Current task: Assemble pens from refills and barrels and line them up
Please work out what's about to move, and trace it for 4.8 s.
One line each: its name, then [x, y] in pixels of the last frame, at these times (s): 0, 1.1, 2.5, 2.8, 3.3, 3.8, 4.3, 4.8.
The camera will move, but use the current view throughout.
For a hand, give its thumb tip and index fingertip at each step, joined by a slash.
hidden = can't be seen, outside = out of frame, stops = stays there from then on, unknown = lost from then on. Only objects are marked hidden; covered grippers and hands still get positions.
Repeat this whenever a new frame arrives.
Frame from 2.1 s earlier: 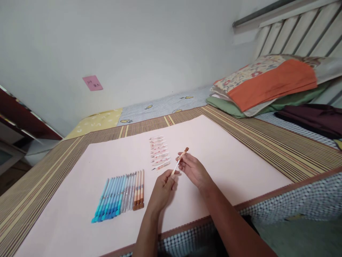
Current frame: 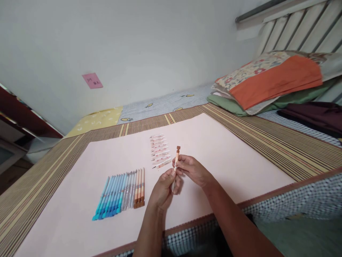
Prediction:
peach upper pen barrel with brown bear top: [177, 155] [177, 156] [174, 154] [174, 155] [177, 155] [170, 159] [177, 154] [179, 157]
left hand: [176, 169]/[181, 175] [176, 169]/[179, 175] [178, 170]/[173, 166] [177, 171]/[173, 168] [175, 173]/[176, 174] [174, 173]/[167, 175] [177, 171]/[172, 172] [174, 174]/[170, 178]
right hand: [176, 162]/[175, 164] [174, 165]/[171, 166] [169, 164]/[175, 168] [174, 161]/[172, 164] [175, 165]/[171, 166] [165, 169]/[171, 170] [170, 163]/[176, 167] [172, 162]/[172, 165]

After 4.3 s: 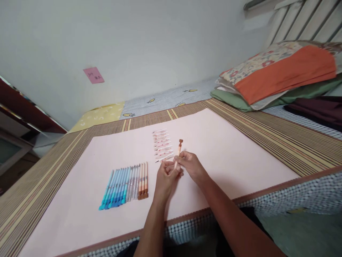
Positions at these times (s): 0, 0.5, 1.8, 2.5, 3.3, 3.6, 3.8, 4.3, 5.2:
peach upper pen barrel with brown bear top: [180, 148] [182, 151] [181, 151] [179, 151] [181, 154] [181, 155] [181, 154] [180, 157] [167, 162]
pale lower pen barrel with refill: [176, 166] [172, 165] [176, 166] [175, 167] [171, 169] [169, 170] [170, 169] [163, 165] [151, 162]
left hand: [180, 165]/[175, 165] [176, 167]/[173, 171] [176, 164]/[182, 174] [176, 164]/[178, 173] [174, 167]/[175, 175] [174, 167]/[176, 173] [174, 166]/[175, 174] [170, 165]/[167, 162] [162, 159]/[163, 166]
right hand: [173, 157]/[179, 161] [175, 156]/[175, 159] [178, 158]/[174, 158] [175, 159]/[173, 161] [173, 160]/[177, 163] [174, 160]/[176, 163] [175, 159]/[175, 162] [174, 159]/[173, 161] [169, 161]/[168, 163]

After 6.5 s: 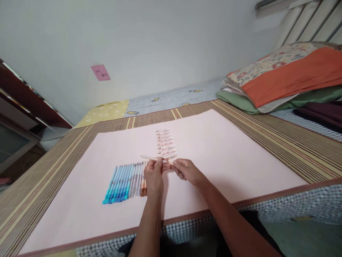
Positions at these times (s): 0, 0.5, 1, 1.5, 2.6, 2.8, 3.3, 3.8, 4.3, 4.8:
peach upper pen barrel with brown bear top: [170, 161] [172, 162] [170, 161] [171, 164] [179, 165] [178, 165] stops
pale lower pen barrel with refill: [150, 158] [149, 159] [150, 159] [148, 157] [150, 161] [151, 161] [151, 160] [154, 160] [160, 162] [161, 163]
left hand: [162, 157]/[162, 159] [162, 157]/[161, 160] [161, 157]/[161, 158] [162, 157]/[161, 159] [156, 158]/[154, 160] [158, 157]/[156, 159] [160, 157]/[159, 160] [164, 158]/[162, 165] [169, 160]/[169, 159] [156, 155]/[163, 160]
right hand: [172, 161]/[174, 169] [174, 160]/[177, 165] [174, 163]/[174, 161] [172, 161]/[171, 173] [175, 169]/[176, 170] [174, 168]/[176, 170] [172, 166]/[167, 165] [173, 167]/[166, 165] [173, 166]/[172, 167] [172, 165]/[173, 168]

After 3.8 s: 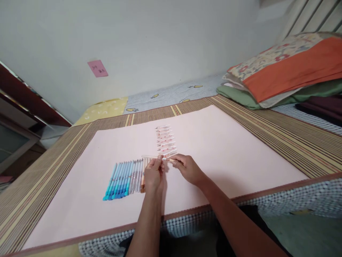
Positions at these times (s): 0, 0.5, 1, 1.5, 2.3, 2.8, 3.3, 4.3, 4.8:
peach upper pen barrel with brown bear top: [174, 160] [176, 161] [175, 162] [177, 161] [180, 160] [184, 157] [193, 149] [194, 146] [189, 153]
pale lower pen barrel with refill: [153, 157] [160, 159] [161, 159] [161, 161] [162, 160] [166, 161] [178, 163] stops
left hand: [163, 155]/[162, 161] [168, 156]/[169, 156] [155, 152]/[163, 157] [165, 153]/[163, 163] [168, 154]/[166, 159] [173, 159]/[168, 160] [180, 165]/[178, 164] [175, 165]/[175, 162] [172, 160]/[174, 160]
right hand: [172, 163]/[166, 161] [172, 162]/[172, 163] [171, 162]/[173, 165] [176, 162]/[176, 165] [177, 161]/[177, 163] [182, 157]/[183, 158] [190, 144]/[192, 150] [192, 147]/[191, 150] [188, 155]/[188, 158]

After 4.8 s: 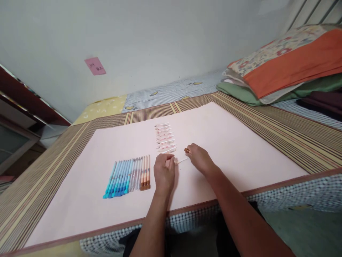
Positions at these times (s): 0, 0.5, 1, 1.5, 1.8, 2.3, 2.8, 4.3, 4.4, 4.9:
peach upper pen barrel with brown bear top: [188, 151] [187, 150] [183, 150] [187, 149] [184, 147] [181, 149] [178, 153] [175, 157] stops
left hand: [171, 158]/[173, 157] [174, 158]/[176, 158] [176, 156]/[175, 154] [175, 156]/[174, 155] [176, 156]/[175, 156] [176, 157]/[174, 158] [179, 157]/[174, 153] [175, 159]/[176, 154] stops
right hand: [187, 152]/[187, 155] [188, 151]/[187, 154] [174, 153]/[178, 154] [185, 139]/[182, 150] [184, 140]/[180, 149] [180, 142]/[177, 151] [176, 144]/[178, 155] [170, 160]/[165, 159] [170, 159]/[166, 159] [175, 154]/[173, 148]

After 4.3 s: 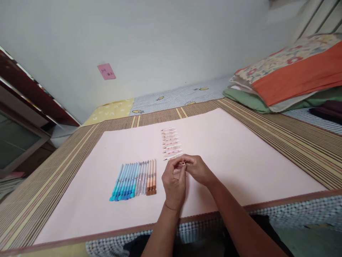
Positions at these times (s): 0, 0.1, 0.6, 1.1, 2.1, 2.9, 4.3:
peach upper pen barrel with brown bear top: [183, 163] [184, 164] [184, 161] [183, 162] [197, 148] [196, 148] [191, 149]
pale lower pen barrel with refill: hidden hidden hidden hidden [181, 170] [177, 164] [181, 170]
left hand: [183, 165]/[184, 160] [184, 165]/[185, 161] [183, 163]/[185, 159] [181, 163]/[182, 158] [175, 173]/[178, 171] [177, 166]/[178, 169] [181, 165]/[186, 172]
right hand: [178, 166]/[173, 165] [178, 165]/[174, 164] [183, 159]/[180, 153] [185, 155]/[180, 158] [197, 146]/[199, 147] [194, 146]/[193, 147] [189, 152]/[186, 153]

